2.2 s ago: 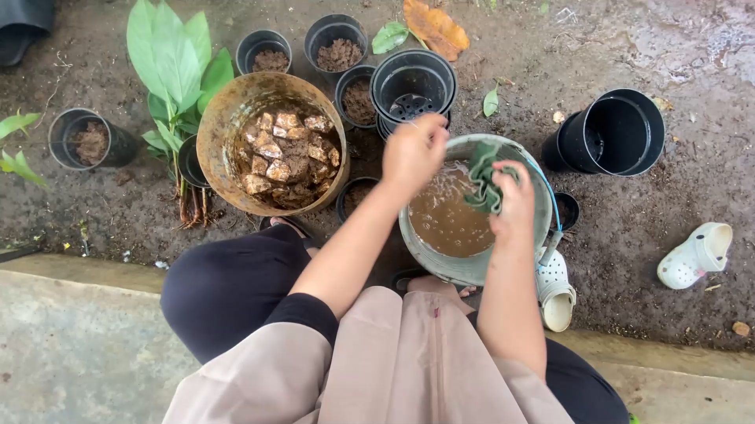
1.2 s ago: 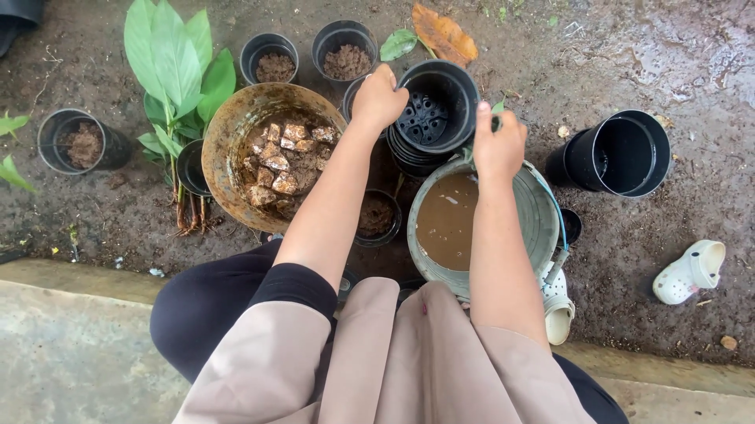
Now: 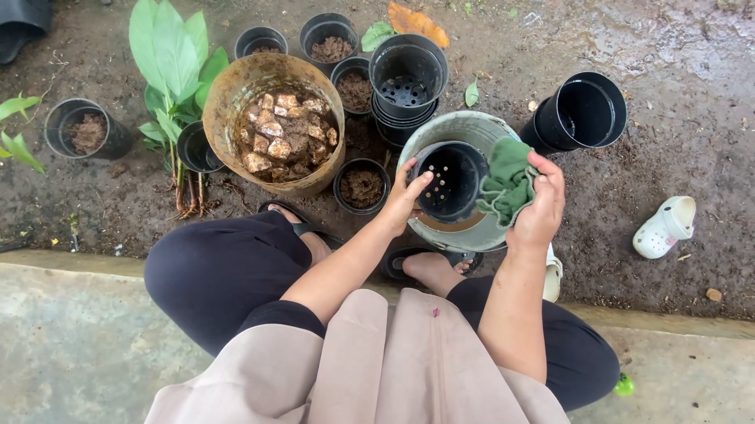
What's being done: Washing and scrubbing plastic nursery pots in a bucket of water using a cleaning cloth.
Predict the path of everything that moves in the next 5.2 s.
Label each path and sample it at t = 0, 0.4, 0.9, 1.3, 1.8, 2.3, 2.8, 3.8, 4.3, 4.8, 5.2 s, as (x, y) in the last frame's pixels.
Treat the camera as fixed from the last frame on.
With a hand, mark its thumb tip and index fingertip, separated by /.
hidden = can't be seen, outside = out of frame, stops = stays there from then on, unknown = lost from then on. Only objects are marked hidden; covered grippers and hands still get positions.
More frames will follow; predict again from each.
black plastic nursery pot: (449, 181) (459, 189) (464, 196) (460, 193) (451, 190) (458, 193) (463, 195) (458, 191) (452, 189) stops
green cleaning cloth: (506, 181) (447, 193) (440, 199) (435, 204) (474, 179) (461, 169) (453, 174) (435, 183) (417, 209) stops
left hand: (431, 171)/(415, 159) (429, 168)/(429, 158) (440, 187)/(434, 159) (436, 177)/(432, 154) (431, 170)/(429, 160) (442, 183)/(435, 164) (448, 195)/(442, 159) (425, 164)/(435, 152) (429, 178)/(433, 151) (443, 186)/(444, 155) (442, 192)/(440, 155)
right hand: (541, 179)/(530, 160) (451, 188)/(454, 166) (431, 191)/(443, 179) (427, 183)/(425, 181) (486, 172)/(502, 164) (448, 181)/(460, 182) (446, 190)/(460, 175) (426, 189)/(429, 176) (421, 214)/(416, 208) (433, 200)/(443, 177) (422, 192)/(427, 189)

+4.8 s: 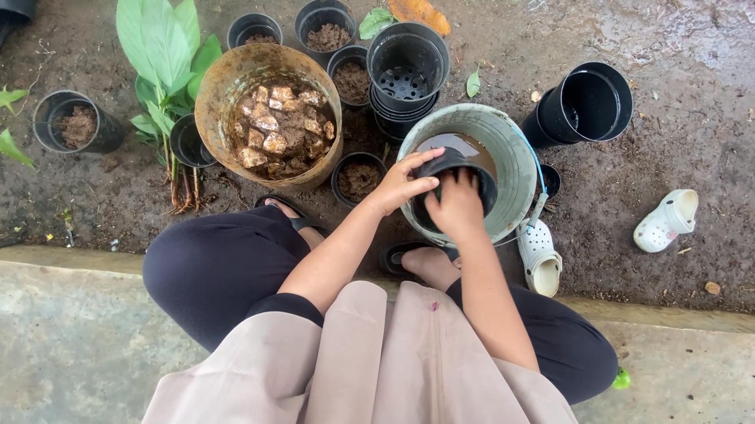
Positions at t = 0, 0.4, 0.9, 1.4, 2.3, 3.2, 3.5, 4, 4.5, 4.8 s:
black plastic nursery pot: (454, 186) (451, 181) (453, 174) (444, 172) (451, 184) (453, 190) (453, 191) (457, 186) (453, 178) (453, 180)
green cleaning cloth: (415, 205) (416, 205) (418, 206) (415, 203) (440, 187) (438, 188) (438, 188) hidden hidden hidden
left hand: (441, 181)/(442, 149) (440, 188)/(438, 149) (446, 181)/(441, 138) (432, 177)/(431, 139) (434, 165)/(432, 137) (442, 184)/(441, 151) (439, 174)/(438, 147) (452, 185)/(441, 151) (450, 189)/(440, 149) (450, 195)/(443, 149)
right hand: (431, 194)/(441, 171) (419, 187)/(424, 184) (410, 209)/(422, 189) (408, 204)/(420, 189) (430, 185)/(439, 181) (423, 205)/(424, 187) (434, 197)/(443, 179) (440, 179)/(447, 174) (442, 184)/(446, 188) (434, 187)/(437, 187)

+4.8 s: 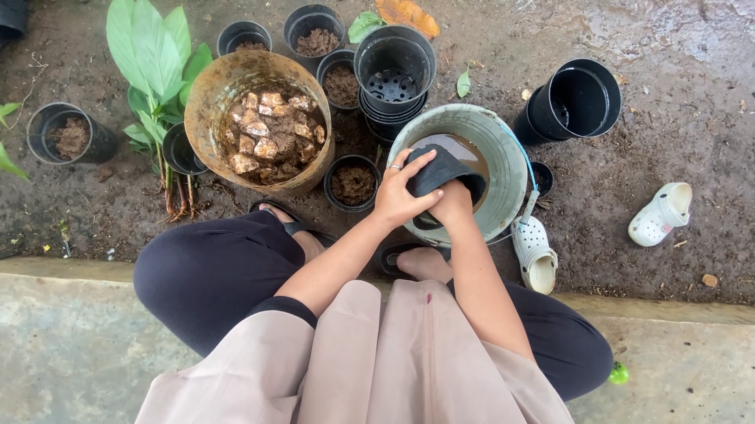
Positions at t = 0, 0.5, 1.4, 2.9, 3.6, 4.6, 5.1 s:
black plastic nursery pot: (445, 179) (447, 178) (426, 177) (435, 174) (442, 164) (439, 170) (452, 165)
green cleaning cloth: hidden (428, 214) (446, 170) (401, 214) (410, 207) (404, 216) (417, 212)
left hand: (442, 194)/(433, 149) (439, 191)/(432, 148) (422, 163)/(413, 137) (433, 190)/(430, 146) (435, 172)/(421, 128) (434, 188)/(429, 140) (447, 194)/(432, 129)
right hand: (427, 187)/(431, 186) (417, 175)/(411, 164) (452, 188)/(451, 166) (396, 205)/(405, 196) (415, 193)/(415, 189) (407, 206)/(410, 197) (425, 199)/(427, 194)

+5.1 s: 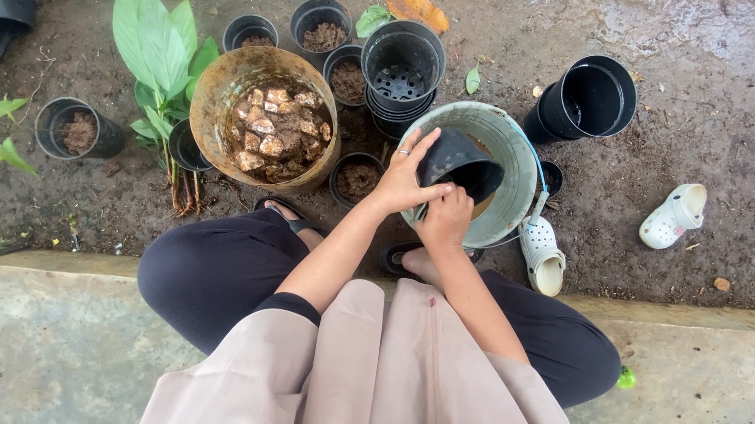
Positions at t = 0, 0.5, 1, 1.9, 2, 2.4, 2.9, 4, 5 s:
black plastic nursery pot: (459, 166) (454, 165) (447, 182) (455, 186) (453, 184) (452, 185) (441, 171) (453, 167) (450, 173)
green cleaning cloth: (422, 212) (418, 210) (444, 175) hidden hidden hidden (415, 211) (414, 216) (424, 198)
left hand: (453, 195)/(439, 129) (445, 172)/(431, 128) (437, 168)/(432, 139) (453, 202)/(450, 156) (453, 203)/(451, 157) (452, 199)/(449, 155) (440, 183)/(434, 139) (449, 187)/(433, 126) (447, 183)/(437, 140)
right hand: (431, 199)/(433, 195) (412, 192)/(424, 199) (440, 176)/(444, 162) (419, 196)/(423, 186) (418, 196)/(422, 187) (416, 196)/(420, 190) (411, 217)/(408, 201) (418, 200)/(423, 201) (418, 193)/(433, 173)

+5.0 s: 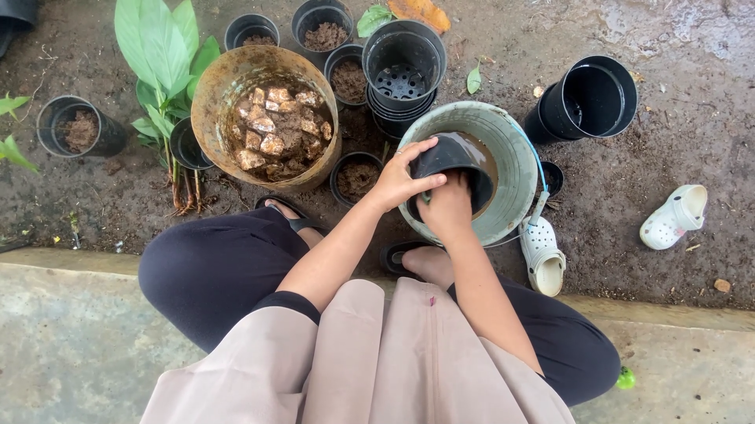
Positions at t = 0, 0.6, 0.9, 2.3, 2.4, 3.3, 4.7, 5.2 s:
black plastic nursery pot: (451, 173) (450, 180) (448, 181) (450, 157) (456, 152) (454, 169) (441, 158) (434, 157)
green cleaning cloth: (425, 198) hidden hidden (417, 212) (420, 210) hidden (422, 204) (490, 202)
left hand: (448, 182)/(437, 140) (451, 192)/(445, 145) (448, 191)/(442, 147) (438, 177)/(428, 124) (450, 177)/(425, 109) (451, 179)/(436, 137) (435, 165)/(419, 126) (430, 156)/(410, 121)
right hand: (419, 193)/(434, 173) (411, 198)/(424, 184) (411, 197)/(422, 187) (426, 194)/(421, 186) (427, 190)/(427, 181) (431, 173)/(439, 163) (417, 205)/(423, 197) (496, 192)/(492, 192)

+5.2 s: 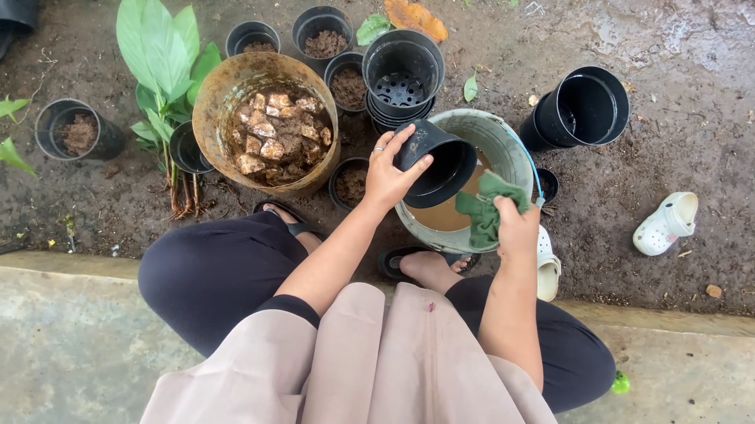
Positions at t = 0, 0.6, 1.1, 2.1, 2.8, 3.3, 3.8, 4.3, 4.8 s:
black plastic nursery pot: (434, 163) (443, 187) (451, 197) (450, 194) (451, 171) (445, 184) (448, 196) (442, 177) (432, 178)
green cleaning cloth: (488, 207) (482, 180) (453, 163) (467, 196) (476, 186) (491, 213) (471, 193) (446, 170) (453, 164)
left hand: (430, 161)/(410, 128) (442, 163)/(428, 150) (440, 187)/(436, 160) (442, 185)/(436, 155) (427, 160)/(443, 175) (439, 180)/(440, 185) (446, 198)/(456, 202) (423, 164)/(450, 190) (447, 191)/(442, 207)
right hand: (494, 198)/(490, 198) (492, 175)/(506, 162) (434, 186)/(463, 150) (477, 180)/(488, 180) (482, 185)/(484, 192) (501, 184)/(506, 188) (492, 193)/(490, 162) (438, 187)/(444, 166) (456, 164)/(461, 168)

